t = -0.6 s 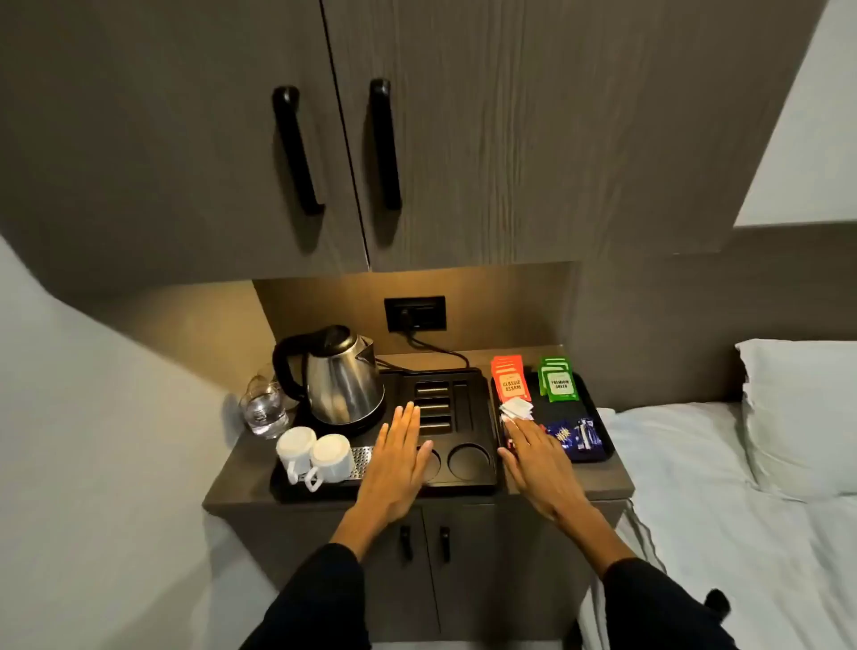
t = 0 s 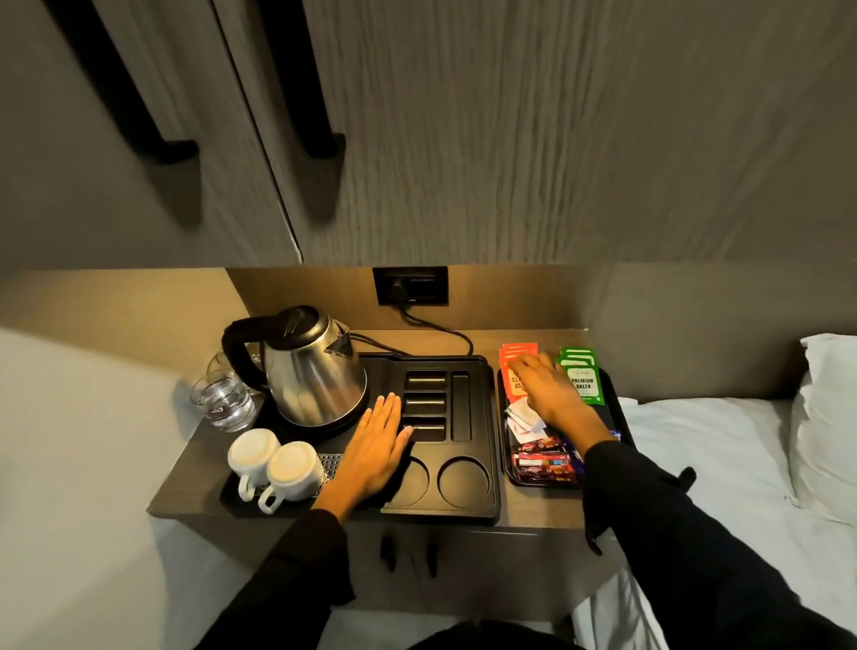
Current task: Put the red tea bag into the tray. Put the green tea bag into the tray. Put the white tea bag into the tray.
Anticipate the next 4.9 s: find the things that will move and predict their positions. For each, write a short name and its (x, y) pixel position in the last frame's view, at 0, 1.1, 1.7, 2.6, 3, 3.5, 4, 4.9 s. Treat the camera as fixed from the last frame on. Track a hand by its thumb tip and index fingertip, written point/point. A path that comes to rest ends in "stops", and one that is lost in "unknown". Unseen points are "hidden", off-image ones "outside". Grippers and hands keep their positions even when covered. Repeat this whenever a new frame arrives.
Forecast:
red tea bag: (517, 382) (451, 387) (468, 380) stops
green tea bag: (583, 385) (583, 385) (574, 383) (523, 404) (429, 425) (425, 426) (428, 426) (470, 419)
green tea bag: (577, 365) (577, 365) (563, 378) (547, 375) (477, 404) (486, 406) (486, 406) hidden
right hand: (539, 394)/(515, 357) (461, 378)/(480, 357) (585, 398)/(568, 358) (543, 389)/(548, 373) (479, 405)/(504, 378) (436, 418)/(430, 391) (433, 429)/(418, 397) (528, 427)/(528, 401)

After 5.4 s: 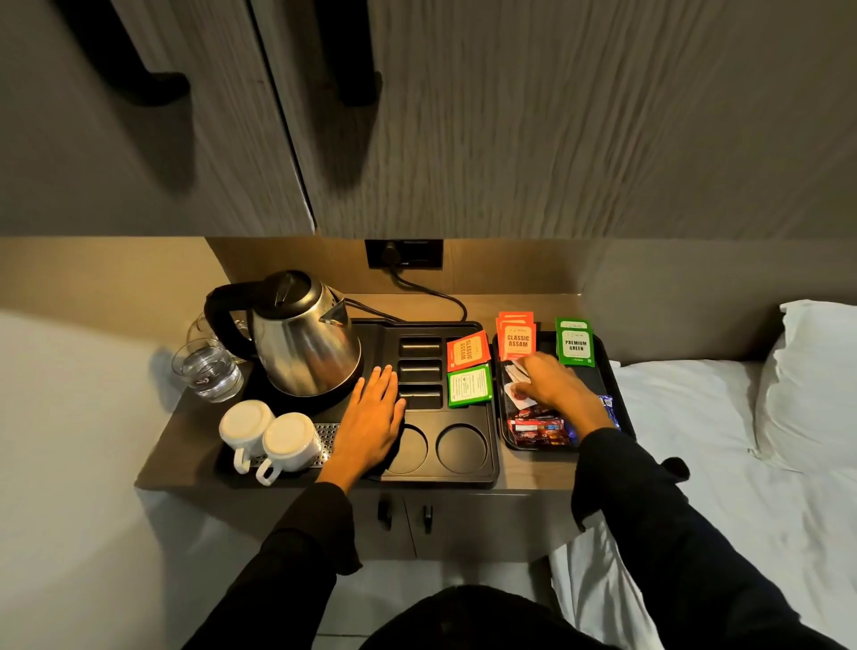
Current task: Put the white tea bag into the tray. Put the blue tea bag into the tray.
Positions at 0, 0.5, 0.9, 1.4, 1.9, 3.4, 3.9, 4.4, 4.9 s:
white tea bag with red logo: (517, 373) (500, 330) (408, 344) stops
bunch of red stick sachets: (536, 418) (536, 418) (536, 418) (536, 418) (530, 422) (419, 369) stops
blue tea sachets: (578, 418) (578, 418) (578, 418) (578, 418) hidden (561, 406) (559, 401) (410, 381) (415, 405)
left hand: (401, 398)/(393, 369) (400, 400)/(392, 370) (399, 398)/(392, 369) (401, 401)/(394, 371) (400, 400)/(393, 371) (399, 402)/(392, 371) (401, 403)/(394, 372) (392, 411)/(386, 379) (391, 426)/(378, 375)
right hand: (515, 392)/(520, 369) (503, 337)/(507, 320) (421, 344)/(419, 330) (532, 389)/(522, 377) (533, 429)/(531, 408) (564, 416)/(580, 400) (559, 411)/(575, 392) (425, 391)/(424, 356) (443, 418)/(435, 363)

